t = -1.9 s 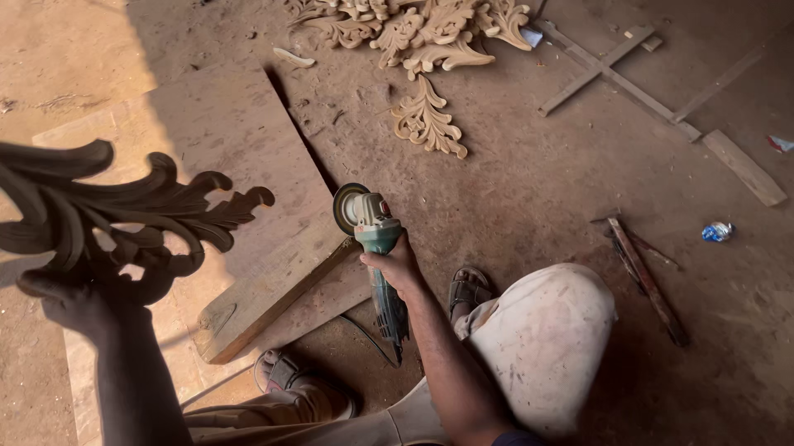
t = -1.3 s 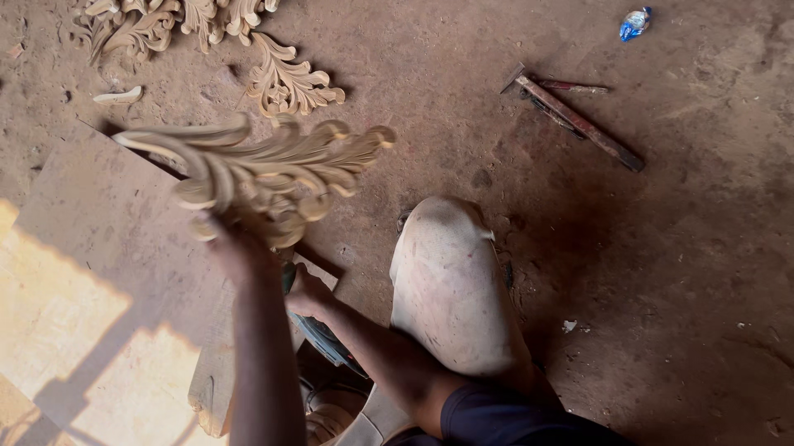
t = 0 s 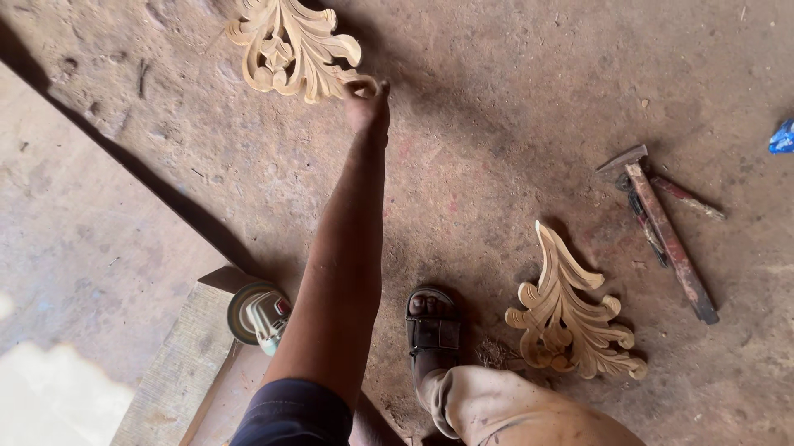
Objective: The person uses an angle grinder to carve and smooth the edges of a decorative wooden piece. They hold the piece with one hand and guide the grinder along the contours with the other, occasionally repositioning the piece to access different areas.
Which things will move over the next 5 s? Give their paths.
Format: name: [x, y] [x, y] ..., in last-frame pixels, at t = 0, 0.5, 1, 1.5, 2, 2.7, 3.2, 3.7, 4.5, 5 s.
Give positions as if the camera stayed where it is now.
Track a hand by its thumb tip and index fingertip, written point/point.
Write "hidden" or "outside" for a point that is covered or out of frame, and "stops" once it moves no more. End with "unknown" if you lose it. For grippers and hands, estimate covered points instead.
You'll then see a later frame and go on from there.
green angle grinder: [273, 332] [310, 364] [329, 359] [319, 386] [304, 389] [279, 421] [299, 403] [321, 386] [290, 416] [283, 422]
carved wooden leaf ornament: [293, 45] [178, 139] [137, 439] outside [154, 436] outside outside [164, 443] outside outside
left hand: [385, 82]/[363, 80] outside/[46, 176] outside outside outside outside outside outside outside outside
right hand: [315, 376]/[326, 338] [287, 389]/[297, 345] [302, 354]/[309, 325] [292, 389]/[301, 346] [277, 396]/[285, 350] [256, 437]/[256, 387] [275, 419]/[292, 358] [296, 397]/[317, 346] [263, 426]/[263, 388] [258, 436]/[259, 388]

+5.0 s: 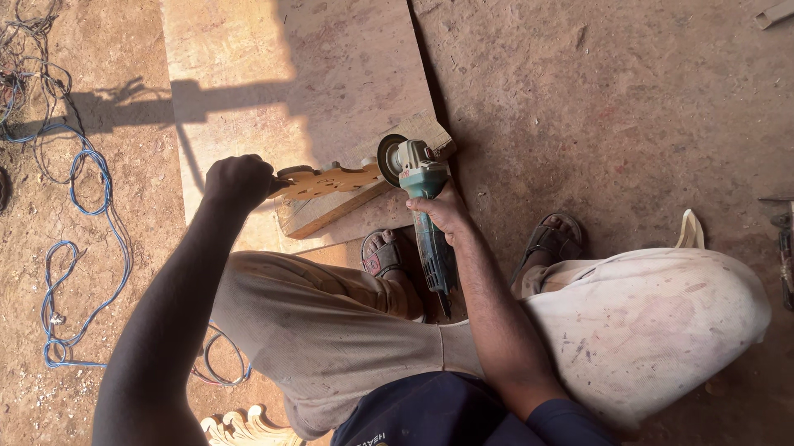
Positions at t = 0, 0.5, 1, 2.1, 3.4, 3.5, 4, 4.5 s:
green angle grinder: [426, 212] [430, 216] [451, 215] [448, 218] [463, 217] [460, 219] [470, 210] [477, 208]
carved wooden leaf ornament: [330, 181] [329, 181] [334, 180] [338, 183] [338, 187] [338, 187] [332, 182] [343, 158]
left hand: [285, 189]/[262, 185] [283, 190]/[259, 183] [286, 193]/[261, 185] [295, 193]/[275, 187] [280, 208]/[258, 207] [280, 207]/[258, 206] [282, 200]/[258, 201] [310, 134]/[302, 131]
right hand: [410, 205]/[418, 180] [414, 210]/[428, 185] [433, 207]/[456, 183] [432, 213]/[458, 188] [447, 208]/[461, 190] [444, 211]/[454, 194] [458, 196]/[463, 187] [465, 191]/[471, 183]

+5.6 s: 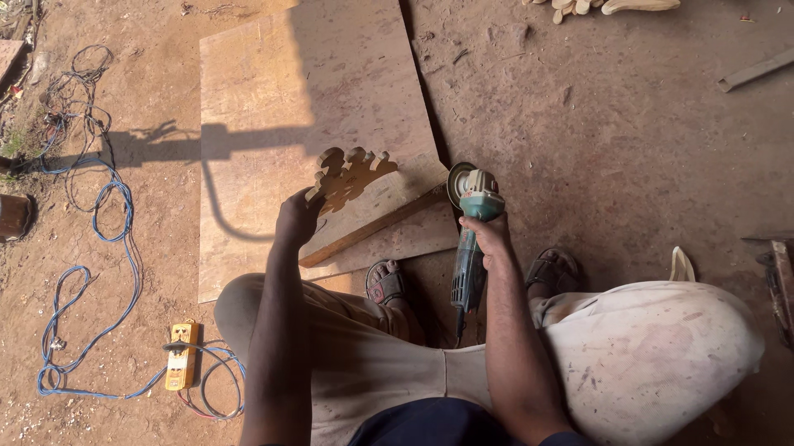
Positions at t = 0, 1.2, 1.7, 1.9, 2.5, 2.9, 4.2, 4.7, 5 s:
carved wooden leaf ornament: [350, 177] [437, 161] [435, 164] [437, 167] [471, 154] [482, 155] [483, 172] [479, 171] [468, 167]
left hand: [323, 198]/[318, 191] [422, 166]/[411, 163] [415, 171]/[406, 162] [418, 171]/[411, 161] [471, 157]/[458, 153] [488, 160]/[473, 155] [487, 175]/[474, 168] [481, 174]/[467, 167] [467, 169]/[450, 165]
right hand: [462, 220]/[471, 207] [445, 234]/[472, 207] [452, 231]/[472, 211] [447, 232]/[464, 210] [461, 236]/[492, 211] [460, 240]/[491, 211] [467, 238]/[493, 222] [460, 236]/[476, 222] [463, 237]/[473, 221]

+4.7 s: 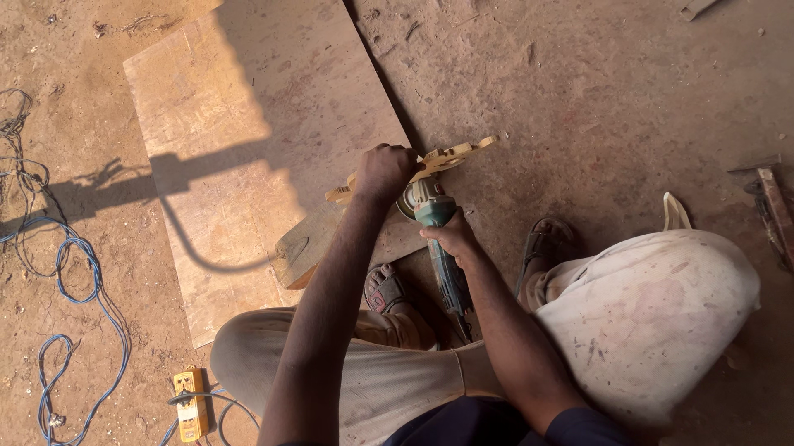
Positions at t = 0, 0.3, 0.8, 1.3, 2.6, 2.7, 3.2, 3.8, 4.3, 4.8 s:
green angle grinder: [440, 240] [443, 238] [443, 237] [431, 232] [433, 235] [429, 234] [427, 231] [438, 232] [416, 233] [426, 234]
carved wooden leaf ornament: [422, 166] [409, 165] [412, 163] [418, 161] [418, 163] [418, 163] [418, 162] [348, 173] [322, 187] [364, 180]
left hand: [424, 169]/[409, 165] [408, 168]/[391, 168] [411, 167]/[394, 167] [422, 161]/[406, 160] [421, 166]/[404, 161] [421, 165]/[404, 161] [423, 166]/[406, 163] [338, 169]/[318, 170] [309, 190]/[278, 194] [353, 184]/[323, 187]
right hand: [423, 233]/[437, 213] [427, 233]/[434, 213] [425, 230]/[448, 205] [421, 240]/[446, 200] [420, 237]/[445, 206] [419, 239]/[443, 203] [418, 239]/[443, 199] [421, 223]/[445, 200] [399, 226]/[410, 195] [408, 225]/[426, 200]

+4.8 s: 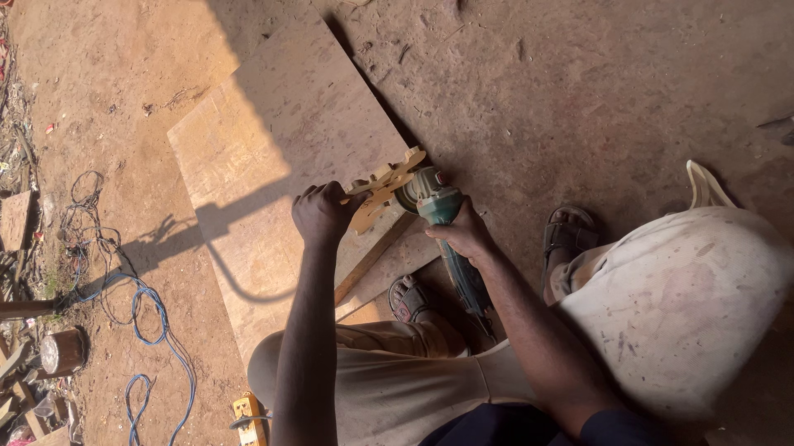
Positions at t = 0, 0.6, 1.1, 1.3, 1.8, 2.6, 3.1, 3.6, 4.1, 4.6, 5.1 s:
green angle grinder: [449, 238] [449, 235] [449, 233] [450, 233] [450, 234] [453, 229] [451, 221] [439, 228] [440, 228] [438, 230] [432, 222]
carved wooden leaf ornament: [380, 192] [384, 192] [385, 190] [385, 190] [386, 189] [344, 195] [324, 207] [316, 214] [307, 214] [298, 216] [276, 223]
left hand: [370, 197]/[341, 203] [374, 197]/[346, 200] [375, 198]/[346, 199] [374, 198]/[346, 200] [376, 197]/[348, 199] [332, 209]/[306, 220] [329, 212]/[305, 223] [333, 215]/[308, 222] [313, 217]/[289, 226] [314, 216]/[289, 219] [301, 217]/[284, 212]
right hand: [429, 231]/[446, 203] [430, 231]/[447, 204] [430, 229]/[441, 207] [429, 229]/[436, 210] [430, 229]/[447, 203] [434, 222]/[436, 196] [433, 214]/[437, 190] [418, 224]/[423, 194] [422, 223]/[426, 199] [417, 232]/[433, 189] [409, 227]/[431, 184]

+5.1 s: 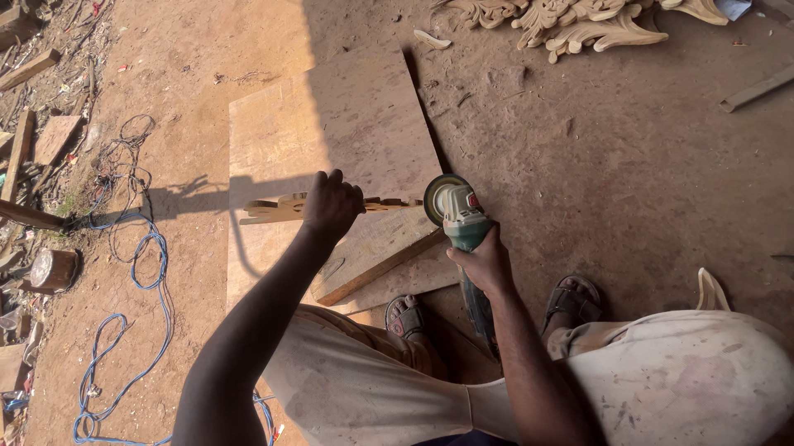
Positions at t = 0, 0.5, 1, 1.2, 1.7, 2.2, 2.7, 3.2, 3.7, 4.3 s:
green angle grinder: [470, 255] [502, 258] [475, 249] [465, 251] [469, 252] [469, 252] [486, 248] [529, 230] [571, 226] [567, 225]
carved wooden leaf ornament: [333, 207] [364, 189] [308, 202] [306, 200] [319, 195] [332, 200] [366, 191] [387, 235] [459, 300] [455, 310]
left hand: [356, 209]/[343, 200] [394, 189]/[387, 193] [350, 198]/[343, 201] [357, 198]/[352, 199] [361, 197]/[354, 198] [372, 202]/[358, 195] [363, 197]/[335, 199] [351, 179]/[372, 194] [469, 276]/[458, 257] [462, 284]/[467, 292]
right hand: [450, 251]/[479, 222] [481, 240]/[490, 219] [457, 244]/[489, 211] [442, 249]/[473, 218] [451, 247]/[470, 223] [452, 248]/[469, 223] [479, 234]/[477, 227] [529, 217]/[528, 206] [572, 212]/[576, 204] [566, 209]/[575, 197]

